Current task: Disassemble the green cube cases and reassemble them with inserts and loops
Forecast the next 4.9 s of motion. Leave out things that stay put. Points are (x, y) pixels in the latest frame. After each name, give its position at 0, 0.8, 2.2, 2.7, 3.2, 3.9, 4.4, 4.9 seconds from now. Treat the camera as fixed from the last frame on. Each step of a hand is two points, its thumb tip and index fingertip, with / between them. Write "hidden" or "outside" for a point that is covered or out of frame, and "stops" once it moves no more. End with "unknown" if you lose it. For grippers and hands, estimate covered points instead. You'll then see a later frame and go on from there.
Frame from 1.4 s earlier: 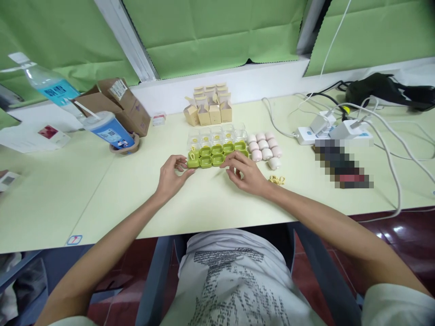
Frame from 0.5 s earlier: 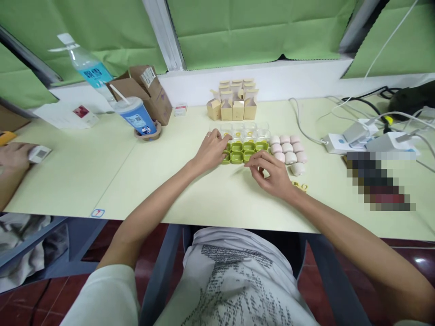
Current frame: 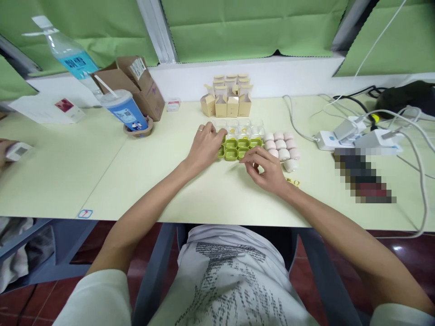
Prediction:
green cube case base: (221, 152) (209, 184) (238, 181) (238, 176) (237, 166) (245, 168) (252, 167) (236, 166)
yellow loop: hidden hidden (236, 179) (238, 173) (239, 167) (242, 169) (230, 154) (223, 145)
left hand: (215, 141)/(226, 136) (207, 180)/(209, 177) (236, 190)/(244, 172) (241, 185)/(244, 168) (237, 174)/(240, 155) (246, 174)/(252, 156) (250, 166)/(245, 158) (235, 154)/(231, 155)
right hand: (247, 162)/(237, 166) (272, 179)/(260, 178) (244, 183)/(238, 191) (243, 178)/(239, 184) (255, 161)/(251, 150) (242, 173)/(242, 161) (244, 171)/(249, 160) (241, 169)/(237, 156)

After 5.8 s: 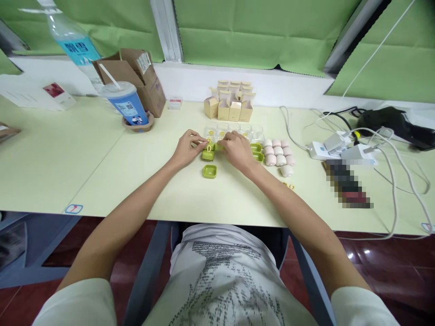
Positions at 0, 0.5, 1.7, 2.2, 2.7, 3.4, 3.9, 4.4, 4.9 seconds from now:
green cube case base: (209, 171) (209, 171) (209, 171) (209, 171) (213, 171) (227, 180) (229, 181) (233, 177) (238, 177)
yellow loop: hidden hidden hidden hidden hidden (293, 190) (272, 194) (244, 176) (237, 178)
left hand: (207, 143)/(208, 142) (206, 143)/(208, 142) (206, 138)/(203, 137) (218, 156)/(212, 152) (212, 182)/(216, 171) (225, 187)/(230, 174) (227, 187)/(231, 179) (232, 182)/(240, 173) (242, 188)/(246, 170)

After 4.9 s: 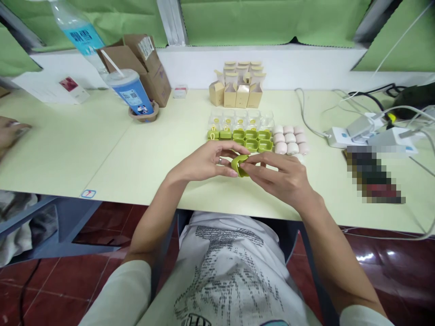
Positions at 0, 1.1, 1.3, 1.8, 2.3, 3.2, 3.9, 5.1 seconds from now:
green cube case base: (240, 165) (243, 169) (245, 163) (249, 164) (258, 159) (239, 160) (241, 147) (223, 141)
yellow loop: (239, 166) hidden hidden (247, 164) (248, 152) hidden hidden (224, 134)
left hand: (244, 176)/(250, 158) (244, 180)/(252, 158) (246, 175)/(251, 152) (248, 177)/(254, 151) (254, 153)/(249, 150) (246, 150)/(235, 149) (225, 137)/(222, 136) (214, 146)/(210, 139)
right hand: (248, 167)/(241, 173) (247, 176)/(239, 182) (254, 172)/(243, 176) (244, 173)/(243, 155) (248, 164)/(253, 151) (235, 161)/(243, 155) (244, 153)/(248, 142) (230, 143)/(223, 146)

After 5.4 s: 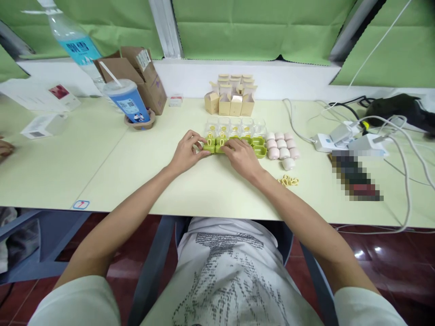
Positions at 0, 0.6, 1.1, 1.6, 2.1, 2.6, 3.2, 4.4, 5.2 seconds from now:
green cube case base: hidden (232, 150) (232, 150) (234, 160) (215, 180) (239, 182) (239, 177) (243, 163) (241, 161)
green cube case base: hidden (233, 141) (234, 141) (234, 146) (216, 165) stops
yellow loop: hidden hidden hidden hidden hidden (278, 176) (241, 179) (244, 166) (243, 161)
left hand: (213, 152)/(207, 144) (211, 151)/(205, 140) (211, 149)/(206, 140) (205, 140)/(203, 139) (218, 175)/(214, 172) (235, 188)/(237, 179) (231, 183)/(245, 164) (239, 167)/(248, 152) (244, 168)/(245, 147)
right hand: (229, 150)/(221, 153) (234, 141)/(231, 135) (237, 147)/(231, 134) (239, 153)/(228, 138) (262, 170)/(259, 174) (280, 178)/(275, 183) (243, 179)/(239, 181) (240, 166)/(241, 168) (244, 161)/(241, 162)

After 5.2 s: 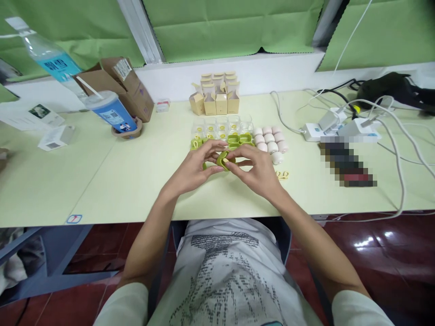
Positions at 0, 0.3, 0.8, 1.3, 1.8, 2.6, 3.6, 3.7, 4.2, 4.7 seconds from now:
green cube case base: (223, 160) (226, 161) (223, 161) (221, 161) (222, 165) (224, 164) (227, 166) (227, 165) (232, 163) (224, 163)
left hand: (226, 168)/(227, 146) (227, 170)/(226, 145) (226, 171)/(224, 144) (225, 171)/(222, 145) (229, 174)/(224, 149) (227, 175)/(228, 147) (231, 168)/(223, 153) (230, 166)/(219, 151) (232, 160)/(224, 161) (217, 155)/(217, 159)
right hand: (226, 161)/(223, 161) (234, 162)/(227, 162) (228, 162)/(220, 165) (227, 160)/(218, 166) (225, 163)/(224, 172) (221, 162)/(224, 161) (227, 167)/(226, 160) (225, 165)/(227, 160) (226, 165)/(232, 158) (216, 165)/(228, 160)

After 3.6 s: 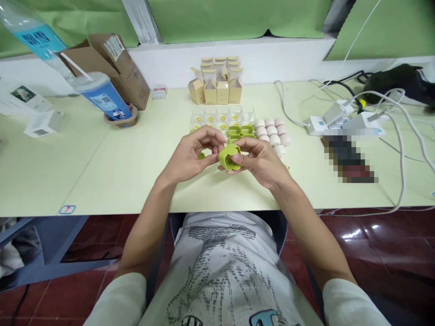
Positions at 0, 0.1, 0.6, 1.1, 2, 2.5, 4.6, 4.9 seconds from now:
green cube case base: (230, 158) (230, 157) (235, 155) (226, 155) (221, 125) (220, 134) stops
green cube case base: (201, 156) (201, 156) (201, 156) (201, 156) (201, 156) (201, 156) (224, 167) (224, 154)
yellow loop: hidden hidden hidden hidden hidden hidden (256, 157) (229, 153)
left hand: (234, 160)/(225, 144) (232, 158)/(221, 142) (234, 152)/(226, 152) (218, 146)/(218, 151) (185, 123)/(185, 125) (191, 128)/(193, 132) (212, 168)/(220, 163) (221, 161)/(229, 149)
right hand: (229, 158)/(228, 152) (228, 157)/(229, 152) (229, 157)/(234, 150) (218, 157)/(230, 152) (222, 132)/(222, 128) (222, 138)/(218, 132) (252, 156)/(247, 155) (234, 154)/(226, 155)

